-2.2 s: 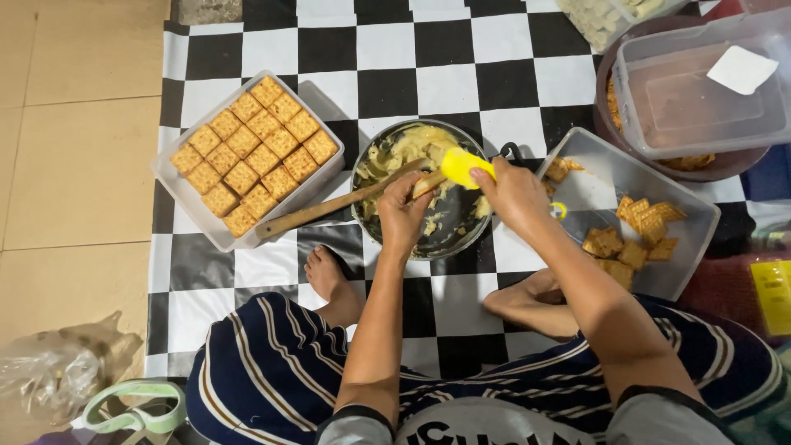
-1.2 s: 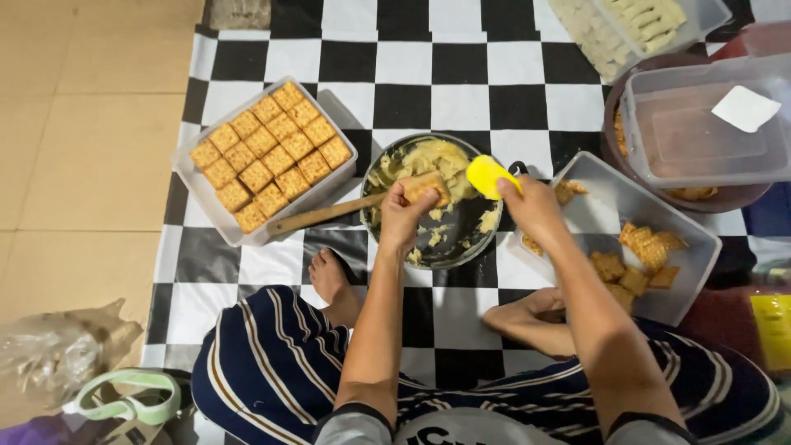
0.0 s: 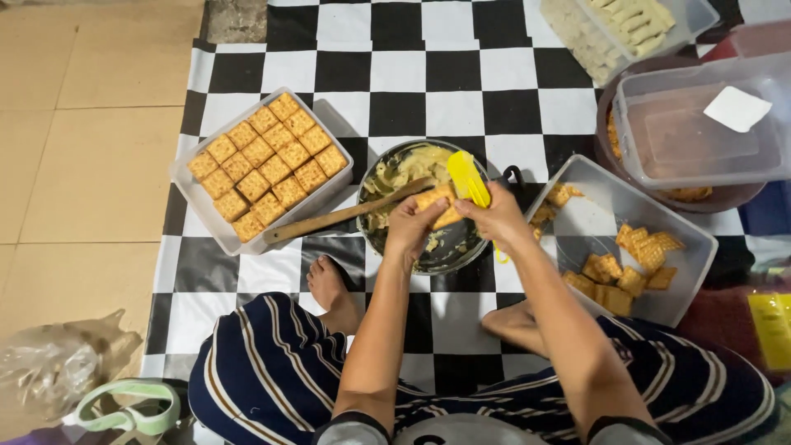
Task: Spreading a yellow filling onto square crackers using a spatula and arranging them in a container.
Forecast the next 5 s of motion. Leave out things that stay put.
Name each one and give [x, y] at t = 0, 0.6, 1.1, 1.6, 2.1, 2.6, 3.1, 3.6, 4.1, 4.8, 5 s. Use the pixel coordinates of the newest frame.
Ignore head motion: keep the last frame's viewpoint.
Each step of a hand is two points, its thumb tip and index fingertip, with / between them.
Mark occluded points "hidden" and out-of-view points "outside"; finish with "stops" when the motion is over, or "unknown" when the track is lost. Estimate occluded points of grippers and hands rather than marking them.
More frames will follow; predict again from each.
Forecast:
yellow spatula: [476, 194] [489, 195] [515, 184] [579, 189] [572, 189] [629, 180] [762, 192] [721, 192] [714, 168] [515, 178] [514, 186]
square cracker sandwich: [440, 205] [457, 203] [264, 165] [250, 222] [255, 222] [250, 211] stops
square cracker with yellow filling: hidden hidden hidden hidden hidden hidden hidden hidden [536, 209] [354, 183] [344, 185]
left hand: [444, 201]/[435, 197] [448, 204]/[444, 195] [284, 162]/[258, 165] [245, 233]/[236, 230] [247, 229]/[243, 229] [252, 187]/[242, 175] [559, 222]/[569, 200] [578, 265]/[581, 252] [545, 220]/[533, 206] [352, 189]/[346, 185] [344, 188]/[336, 184]
right hand: [454, 200]/[471, 198] [469, 199]/[479, 203] [499, 198]/[512, 203] [562, 205]/[578, 208] [554, 203]/[566, 191] [608, 195]/[617, 188] [726, 211]/[749, 188] [721, 202]/[716, 179] [705, 184]/[704, 181] [514, 173]/[516, 175] [516, 188]/[518, 186]

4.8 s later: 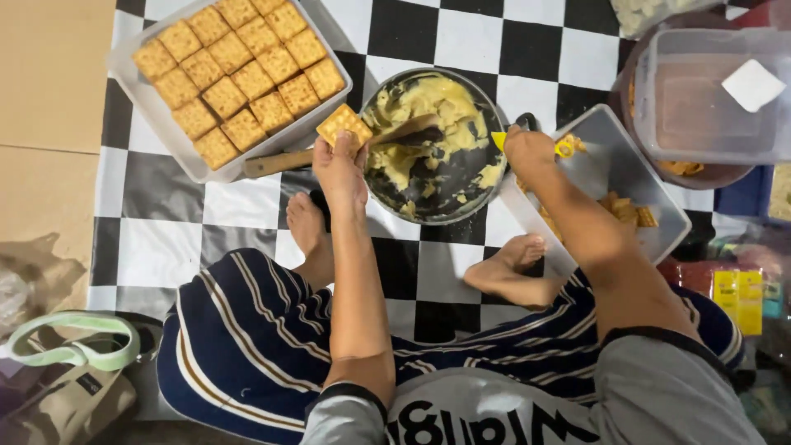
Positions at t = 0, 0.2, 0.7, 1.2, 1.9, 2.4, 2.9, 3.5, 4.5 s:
yellow spatula: [517, 143] [512, 152] [503, 183] [487, 173] [455, 153] [484, 155] [508, 153] [454, 164] [416, 199]
square cracker with yellow filling: [345, 129] [333, 130] [361, 176] [360, 186] [375, 143] [449, 148] [437, 147] [364, 128] [354, 122]
left hand: [343, 136]/[334, 129] [334, 135]/[324, 128] [360, 180]/[355, 181] [355, 185]/[350, 188] [372, 148]/[368, 143] [430, 139]/[444, 133] [413, 134]/[431, 133] [333, 130]/[349, 122] [324, 126]/[339, 120]
right hand: [517, 138]/[518, 140] [514, 154]/[516, 151] [502, 187]/[505, 185] [431, 214]/[438, 218] [453, 141]/[448, 149] [494, 152]/[490, 142] [515, 157]/[516, 156] [441, 172]/[445, 176] [403, 191]/[410, 197]

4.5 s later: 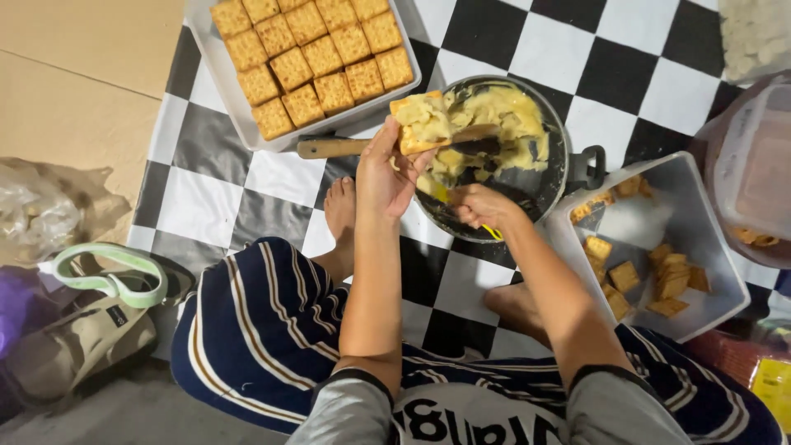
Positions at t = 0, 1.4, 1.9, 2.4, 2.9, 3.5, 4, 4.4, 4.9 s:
yellow spatula: [460, 206] [619, 199] [506, 185] [478, 188] [472, 196] [456, 199] [595, 188] [604, 217] [621, 220]
square cracker with yellow filling: [421, 122] [493, 133] [433, 122] [443, 126] [452, 127] [437, 119] [472, 132] [508, 139] [524, 144]
left hand: [390, 121]/[406, 117] [465, 127]/[490, 121] [398, 124]/[424, 114] [412, 129]/[431, 118] [419, 129]/[439, 118] [405, 122]/[425, 113] [449, 126]/[464, 123] [483, 132]/[506, 127] [494, 136]/[519, 133]
right hand: [448, 196]/[454, 203] [606, 179]/[602, 167] [485, 181]/[487, 185] [474, 188]/[475, 189] [462, 197]/[468, 199] [445, 192]/[456, 208] [565, 162]/[565, 157] [585, 181]/[584, 165] [601, 187]/[597, 180]

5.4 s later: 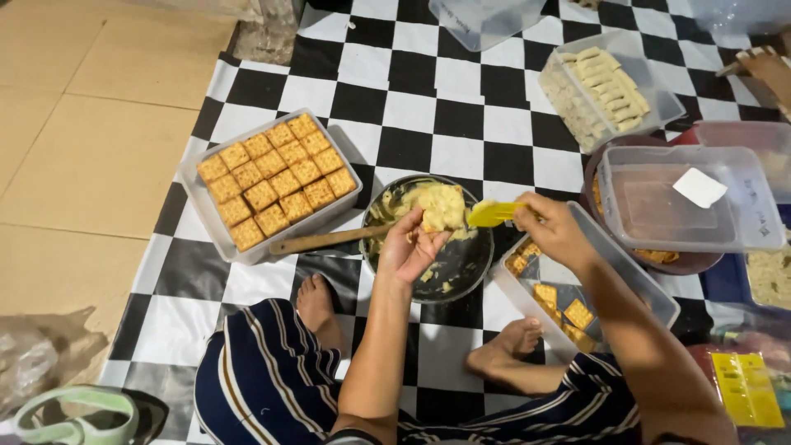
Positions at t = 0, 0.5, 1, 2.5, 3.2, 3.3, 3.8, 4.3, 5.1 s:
yellow spatula: [509, 213] [493, 214] [510, 198] [446, 273] stops
square cracker with yellow filling: [441, 208] [455, 223] [428, 208] [406, 200] [434, 213] [449, 212] [463, 214] [460, 221] [466, 232]
square cracker: hidden hidden [546, 294] [546, 294] [537, 313] [538, 308] [567, 207] [501, 235] [478, 237]
left hand: [421, 203]/[437, 202] [438, 214]/[444, 207] [412, 208]/[422, 203] [390, 202]/[390, 191] [402, 213]/[417, 211] [412, 201]/[433, 202] [432, 207]/[449, 211] [437, 212]/[444, 208] [477, 253]/[456, 221]
right hand: [516, 210]/[512, 220] [485, 212]/[491, 222] [508, 198]/[511, 206] [440, 265]/[445, 249] [534, 305]/[537, 301] [535, 305]/[537, 300] [582, 230]/[585, 216] [512, 239]/[514, 232] [476, 253]/[494, 228]

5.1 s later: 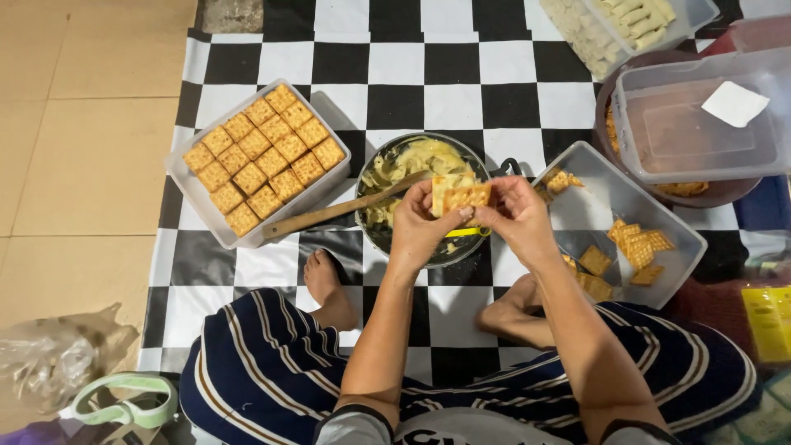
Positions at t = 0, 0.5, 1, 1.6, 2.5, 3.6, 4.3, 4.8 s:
yellow spatula: [462, 232] [462, 232] [462, 232] [462, 232] [462, 232] [484, 205] [489, 190] [463, 198]
square cracker with yellow filling: [455, 193] [462, 203] [458, 201] [458, 202] [437, 202] [415, 182] [407, 185] [416, 195]
square cracker: [466, 198] [466, 216] [462, 209] [461, 209] [435, 210] [417, 186] [410, 193] [417, 202]
left hand: [468, 214]/[444, 182] [474, 224]/[455, 188] [468, 218]/[450, 189] [468, 216]/[451, 194] [446, 223]/[430, 197] [427, 193]/[412, 179] [421, 192]/[392, 168] [430, 197]/[419, 182]
right hand: [468, 214]/[486, 184] [474, 227]/[484, 199] [465, 225]/[478, 198] [460, 228]/[471, 201] [444, 233]/[450, 200] [499, 215]/[492, 207] [490, 205]/[487, 204] [449, 196]/[469, 199]

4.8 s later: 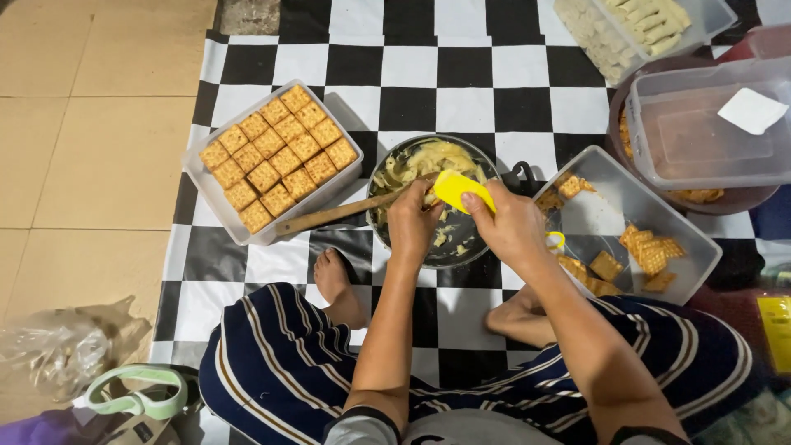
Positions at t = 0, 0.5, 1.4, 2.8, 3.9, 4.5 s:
yellow spatula: [480, 199] [482, 195] [492, 189] [485, 189] [478, 200] [492, 222]
left hand: [445, 197]/[435, 182] [449, 202]/[438, 187] [456, 209]/[437, 182] [447, 207]/[435, 190] [449, 207]/[440, 196] [440, 201]/[425, 195]
right hand: [465, 196]/[485, 200] [473, 191]/[490, 193] [480, 184]/[495, 190] [473, 185]/[487, 189] [469, 194]/[483, 198] [492, 213]/[493, 228]

